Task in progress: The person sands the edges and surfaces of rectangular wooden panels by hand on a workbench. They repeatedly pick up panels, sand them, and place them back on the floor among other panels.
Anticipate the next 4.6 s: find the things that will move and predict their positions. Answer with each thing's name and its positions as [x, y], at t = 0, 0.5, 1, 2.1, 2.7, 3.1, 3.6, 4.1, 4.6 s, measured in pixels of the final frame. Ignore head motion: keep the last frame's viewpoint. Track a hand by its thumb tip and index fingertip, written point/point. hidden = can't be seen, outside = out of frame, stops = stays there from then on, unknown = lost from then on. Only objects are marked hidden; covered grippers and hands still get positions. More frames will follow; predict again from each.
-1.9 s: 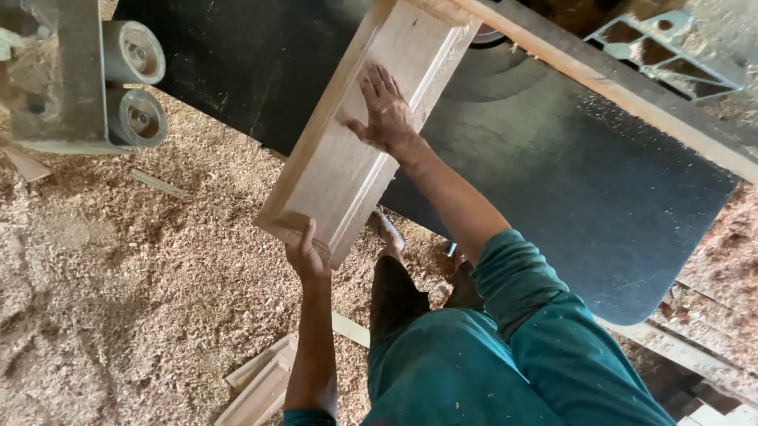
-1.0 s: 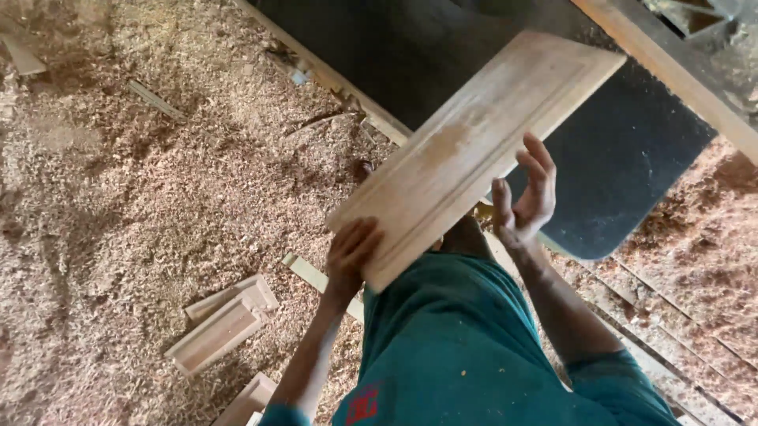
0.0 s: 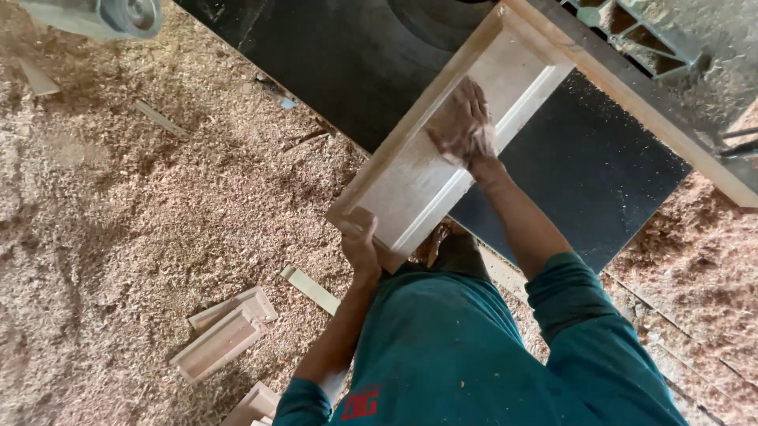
pale wooden raised panel: [452, 136] [410, 107] [370, 95] [355, 103] [445, 194] [484, 189] [469, 146] [421, 110] [380, 84]
left hand: [381, 214]/[362, 219] [327, 188]/[324, 191] [302, 158]/[295, 161] [391, 229]/[391, 223] [344, 187]/[340, 181] [411, 272]/[398, 251] [399, 232]/[393, 239] [346, 194]/[340, 196] [308, 164]/[308, 165]
right hand: [424, 131]/[454, 88] [380, 91]/[410, 48] [353, 69]/[385, 29] [320, 110]/[311, 78] [459, 244]/[451, 214] [481, 173]/[490, 151] [447, 134]/[469, 98] [392, 98]/[414, 62] [353, 68]/[377, 25]

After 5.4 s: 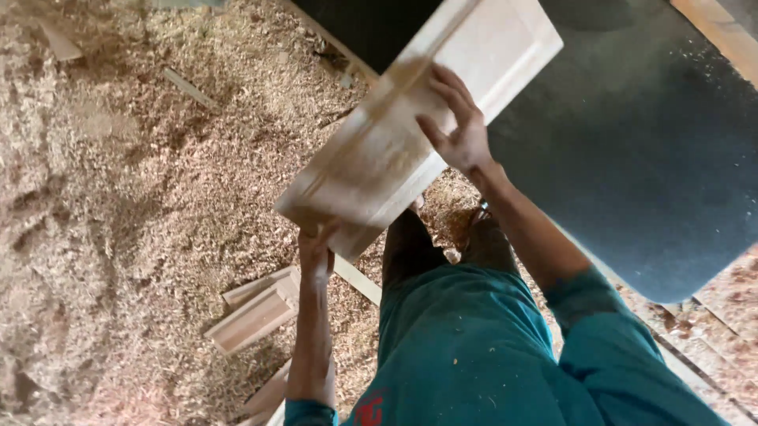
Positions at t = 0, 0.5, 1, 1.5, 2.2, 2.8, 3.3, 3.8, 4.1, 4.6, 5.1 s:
pale wooden raised panel: [417, 124] [563, 195] [580, 168] [526, 114] [461, 73] [412, 30] [345, 176] [334, 346] [374, 422] outside outside
left hand: [342, 224]/[335, 212] [474, 288]/[484, 282] [493, 249]/[459, 232] [439, 203]/[427, 198] [383, 154]/[369, 147] [343, 115]/[327, 106] [326, 269]/[316, 259] outside/[333, 390] outside/[395, 425] outside [358, 345]/[364, 337]
right hand: [417, 117]/[427, 80] [582, 202]/[598, 184] [556, 163]/[591, 124] [500, 111]/[531, 79] [442, 56]/[479, 20] [406, 14]/outside [427, 150]/[415, 135] [350, 269]/[343, 266] [372, 330]/[383, 326] [380, 330]/[385, 311] [411, 318]/[404, 284]

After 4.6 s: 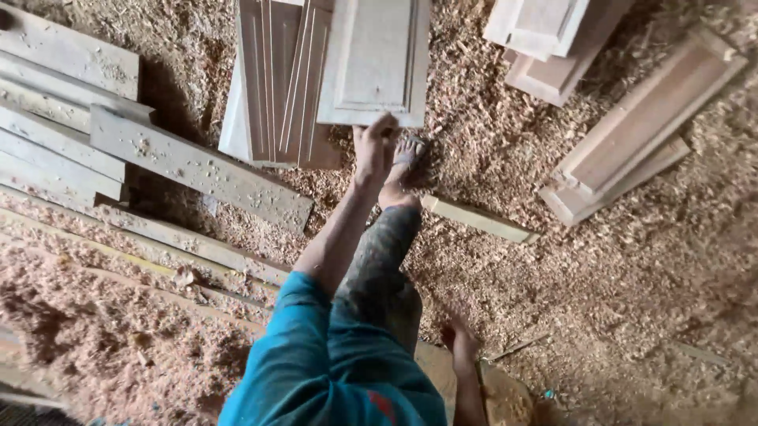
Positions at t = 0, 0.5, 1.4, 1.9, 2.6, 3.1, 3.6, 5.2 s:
pale wooden raised panel: [377, 53] outside outside outside outside outside hidden hidden
long wooden raised panel: [649, 115] [649, 115] [617, 193] [734, 294] outside outside outside outside
left hand: [397, 125]/[397, 128] [465, 210]/[459, 202] [559, 173]/[559, 167] [530, 234]/[534, 227] [453, 289]/[455, 254] outside/[464, 406] outside outside
right hand: [453, 314]/[453, 323] [419, 298]/[437, 310] [435, 300]/[444, 307] [521, 260]/[507, 257] [495, 405]/[497, 397] outside outside outside

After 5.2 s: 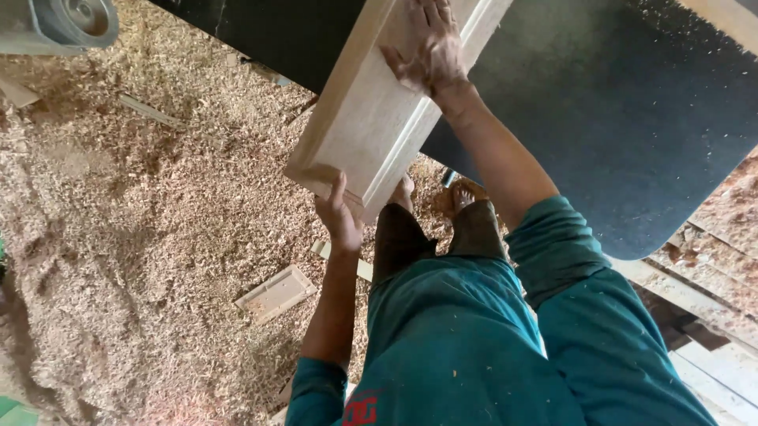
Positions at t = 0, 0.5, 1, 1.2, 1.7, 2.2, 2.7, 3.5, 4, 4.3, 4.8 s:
long wooden raised panel: [391, 83] [350, 75] [320, 91] [360, 145] [527, 165] [527, 131] [468, 100] [360, 86] [331, 73] [307, 71] [388, 101]
left hand: [341, 173]/[344, 189] [312, 149]/[305, 152] [284, 180]/[272, 173] [305, 253]/[285, 240] [448, 257]/[459, 249] [443, 218]/[413, 229] [396, 193]/[386, 193] [323, 154]/[311, 151] [294, 134]/[286, 132] [273, 138]/[266, 129] [423, 219]/[426, 221]

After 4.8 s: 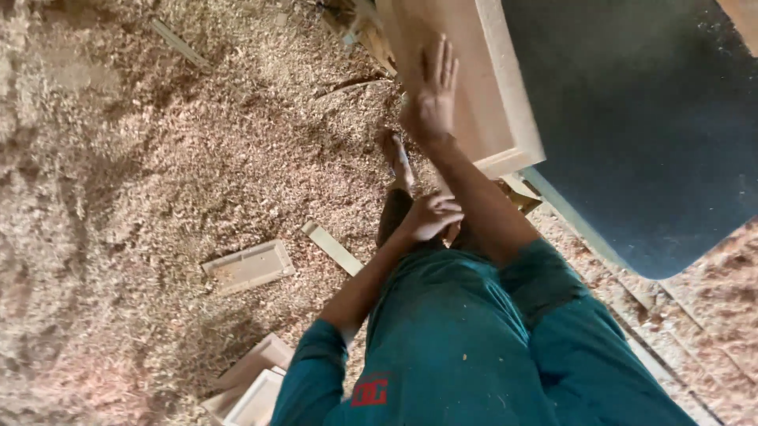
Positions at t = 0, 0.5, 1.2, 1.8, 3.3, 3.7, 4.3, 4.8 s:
long wooden raised panel: [459, 77] [546, 169] [584, 133] [514, 86] [401, 33] [395, 48] [571, 158] [589, 145]
left hand: [451, 206]/[453, 209] [418, 151]/[417, 150] [494, 204]/[474, 193] [445, 148]/[425, 137] [361, 66]/[346, 67] [348, 110]/[325, 94] [457, 243]/[464, 235] [469, 237]/[468, 206]
right hand: [431, 95]/[423, 48] [539, 219]/[552, 188] [556, 105]/[590, 74] [490, 54]/[532, 18] unknown

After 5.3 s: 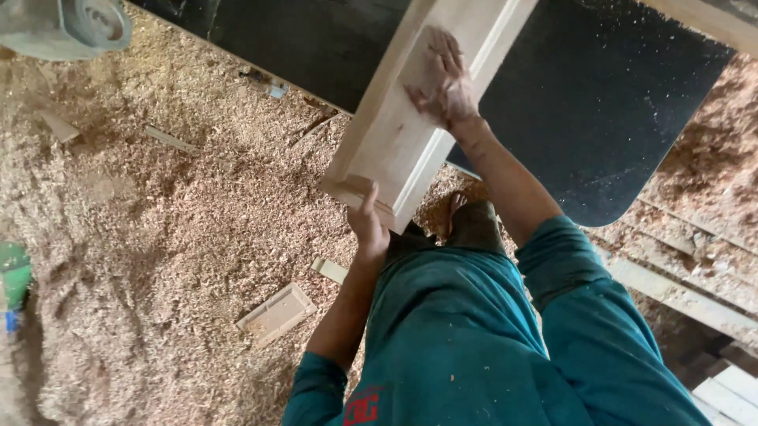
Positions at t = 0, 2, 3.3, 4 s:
long wooden raised panel: [426, 101] [305, 72] outside outside
left hand: [376, 184]/[365, 184] [218, 131]/[241, 118] outside [416, 346]/[417, 344]
right hand: [405, 82]/[425, 42] [315, 24]/[323, 22] [417, 250]/[414, 242] [366, 319]/[357, 295]

